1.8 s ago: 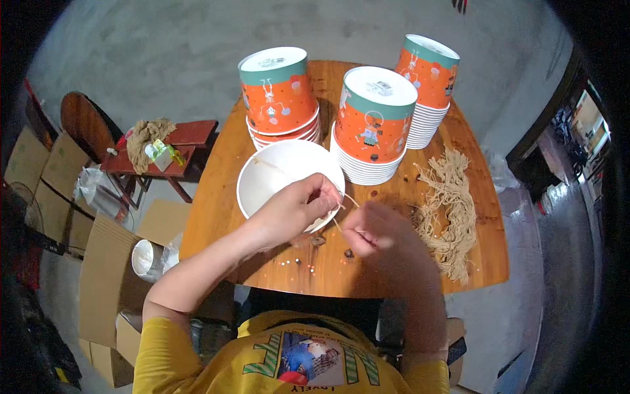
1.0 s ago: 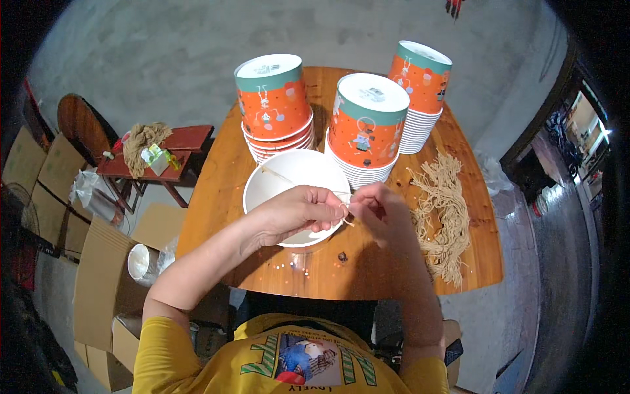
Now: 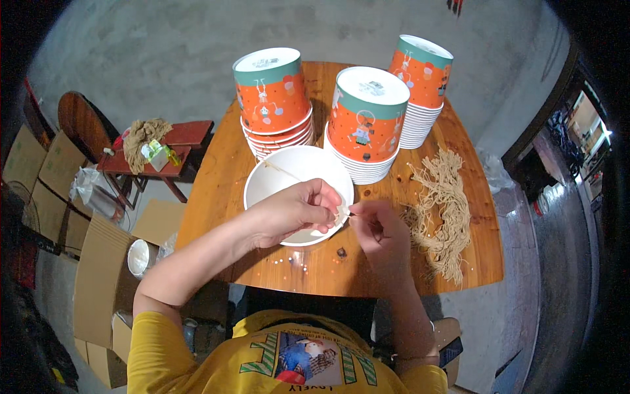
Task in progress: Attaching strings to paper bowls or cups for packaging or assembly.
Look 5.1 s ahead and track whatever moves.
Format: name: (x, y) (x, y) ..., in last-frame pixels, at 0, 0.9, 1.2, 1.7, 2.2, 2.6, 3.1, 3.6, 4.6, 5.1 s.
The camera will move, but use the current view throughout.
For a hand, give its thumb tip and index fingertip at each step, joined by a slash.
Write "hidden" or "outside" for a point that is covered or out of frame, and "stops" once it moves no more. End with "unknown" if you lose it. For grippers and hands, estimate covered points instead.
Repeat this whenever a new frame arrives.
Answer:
piece of beige twine: (293, 178) (338, 214) (340, 214) (341, 215) (345, 206) (345, 206) (346, 206) (345, 207) (345, 223) (344, 224)
left hand: (337, 217)/(338, 205) (333, 217)/(329, 210) (334, 219)/(329, 216) (334, 221)/(332, 205) (340, 220)/(334, 197) (341, 223)/(336, 198) (340, 225)/(336, 199) (339, 222)/(333, 200) stops
right hand: (350, 221)/(358, 211) (340, 224)/(351, 222) (341, 228)/(350, 224) (345, 227)/(351, 224) (354, 232)/(357, 227) (354, 229)/(358, 216) (356, 238)/(357, 222) (357, 250)/(354, 230) (351, 224)/(351, 225) (350, 224)/(353, 221)

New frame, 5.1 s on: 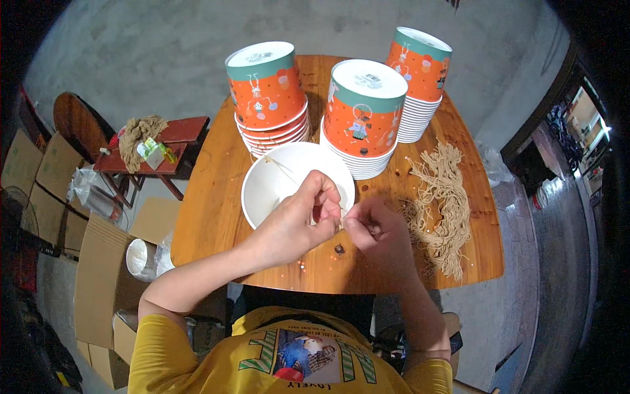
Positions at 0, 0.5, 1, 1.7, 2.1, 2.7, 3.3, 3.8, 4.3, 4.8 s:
orange and teal paper bucket: (295, 187) (299, 186) (300, 186) (298, 186) (308, 193) (303, 187) (302, 188) (303, 187) (230, 150) (266, 85)
piece of beige twine: (342, 221) (342, 219) (338, 218) (335, 202) (337, 215) (321, 192) (318, 187) (323, 169) (296, 165) (277, 162)
left hand: (334, 220)/(331, 200) (328, 222)/(332, 212) (322, 219)/(324, 212) (318, 218)/(320, 209) (308, 249)/(303, 237) (308, 233)/(298, 235) (308, 247)/(302, 232) (299, 245)/(298, 234) (135, 92)/(158, 73) (212, 127)/(220, 117)
right hand: (348, 221)/(351, 218) (353, 218)/(354, 217) (350, 227)/(354, 221) (359, 243)/(362, 234) (346, 203)/(346, 200) (332, 187)/(332, 181) (326, 187)/(327, 184) (333, 194)/(334, 188) (314, 121)/(308, 130) (306, 119)/(299, 125)

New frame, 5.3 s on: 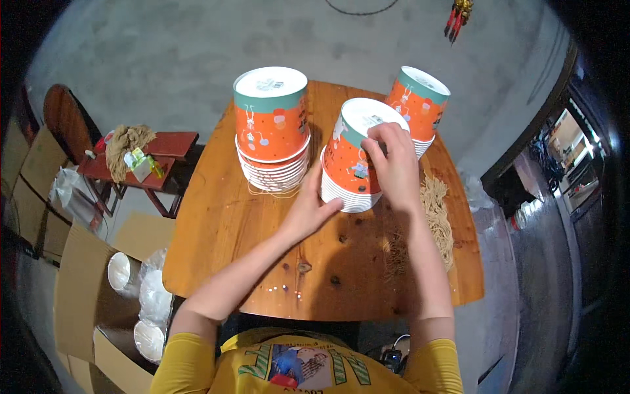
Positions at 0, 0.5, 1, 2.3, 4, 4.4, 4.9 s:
orange and teal paper bucket: (362, 148) (374, 125) (404, 93) (311, 215) stops
piece of beige twine: hidden hidden hidden (385, 232) (376, 224) (359, 244) (345, 242)
left hand: (340, 200)/(317, 161) (354, 189)/(325, 151) (347, 166)/(328, 141) (374, 245)/(380, 221) (359, 234)/(363, 224) (358, 245)/(365, 224) (297, 232)/(305, 218)
right hand: (370, 144)/(376, 139) (391, 110)/(397, 107) (453, 88)/(459, 86) (393, 232)/(390, 232) (393, 228)/(389, 217) (361, 245)/(365, 242) (351, 244)/(353, 243)

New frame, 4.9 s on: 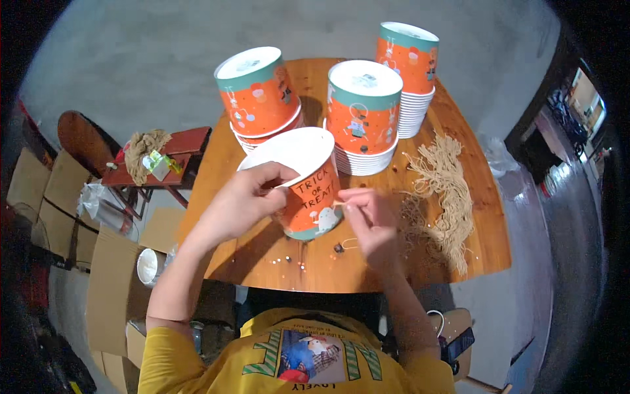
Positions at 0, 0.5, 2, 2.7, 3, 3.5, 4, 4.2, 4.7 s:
orange and teal paper bucket: (300, 183) (286, 186) (303, 212) (308, 210) (300, 213) (304, 212) (303, 211) (300, 210) (292, 204)
piece of beige twine: (340, 204) (316, 204) (346, 195) (350, 188) (336, 202) (309, 230) (312, 217) (316, 214) (320, 210)
left hand: (282, 195)/(292, 182) (262, 185)/(271, 175) (256, 197)/(274, 196) (266, 193)/(277, 194) (282, 191)/(290, 202) (291, 198)/(291, 211) (292, 196)/(295, 206) (296, 196)/(302, 203) (298, 203)/(306, 191)
right hand: (346, 207)/(348, 205) (322, 213)/(323, 208) (352, 204)/(350, 194) (355, 193)/(353, 185) (345, 195)/(343, 188) (307, 229)/(311, 228) (308, 235)/(311, 227) (320, 222)/(321, 216) (327, 214)/(325, 210)

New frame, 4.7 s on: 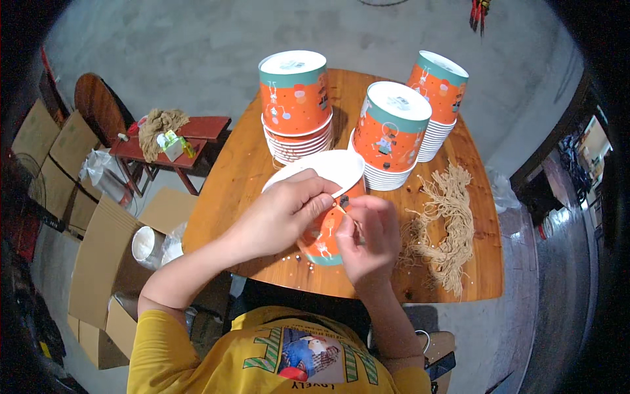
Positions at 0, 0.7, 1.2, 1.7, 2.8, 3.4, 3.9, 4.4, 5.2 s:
orange and teal paper bucket: (318, 205) (302, 181) (303, 182) (305, 181) (302, 182) (300, 186) (299, 182) (303, 183) (310, 185)
piece of beige twine: (346, 215) (355, 226) (335, 213) (333, 224) (322, 236) (335, 215) (327, 186) (343, 188) (352, 199)
left hand: (330, 204)/(337, 194) (332, 217)/(328, 212) (323, 207)/(324, 198) (329, 231)/(331, 217) (318, 207)/(320, 203) (323, 193)/(317, 193) (328, 201)/(332, 185) (338, 205)/(337, 206) (352, 205)/(350, 209)
right hand: (351, 219)/(352, 215) (339, 220)/(345, 218) (337, 211)/(335, 214) (340, 223)/(332, 228) (327, 219)/(333, 217) (342, 213)/(346, 206) (332, 197)/(331, 200) (343, 195)/(341, 198) (351, 205)/(353, 205)

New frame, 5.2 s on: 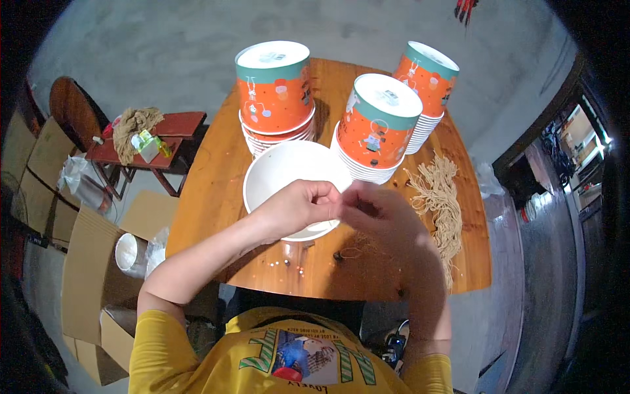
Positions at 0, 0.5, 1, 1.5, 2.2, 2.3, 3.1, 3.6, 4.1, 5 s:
piece of beige twine: (342, 204) (351, 219) (349, 220) (344, 216) (343, 212) (340, 215) (347, 225) (342, 215) stops
left hand: (342, 210)/(339, 213) (341, 208)/(344, 215) (344, 206)/(346, 213) (345, 207)/(348, 211) (338, 217)/(346, 192) (337, 217)/(346, 196) (333, 215)/(332, 209) (333, 213)/(331, 207) (337, 213)/(336, 207) (343, 210)/(338, 201)
right hand: (342, 211)/(344, 210) (353, 197)/(354, 196) (351, 215)/(358, 214) (339, 222)/(351, 220) (344, 217)/(354, 211) (344, 219)/(354, 214) (344, 222)/(353, 222) (345, 220)/(353, 220) (346, 219)/(353, 220) (354, 222)/(354, 211)

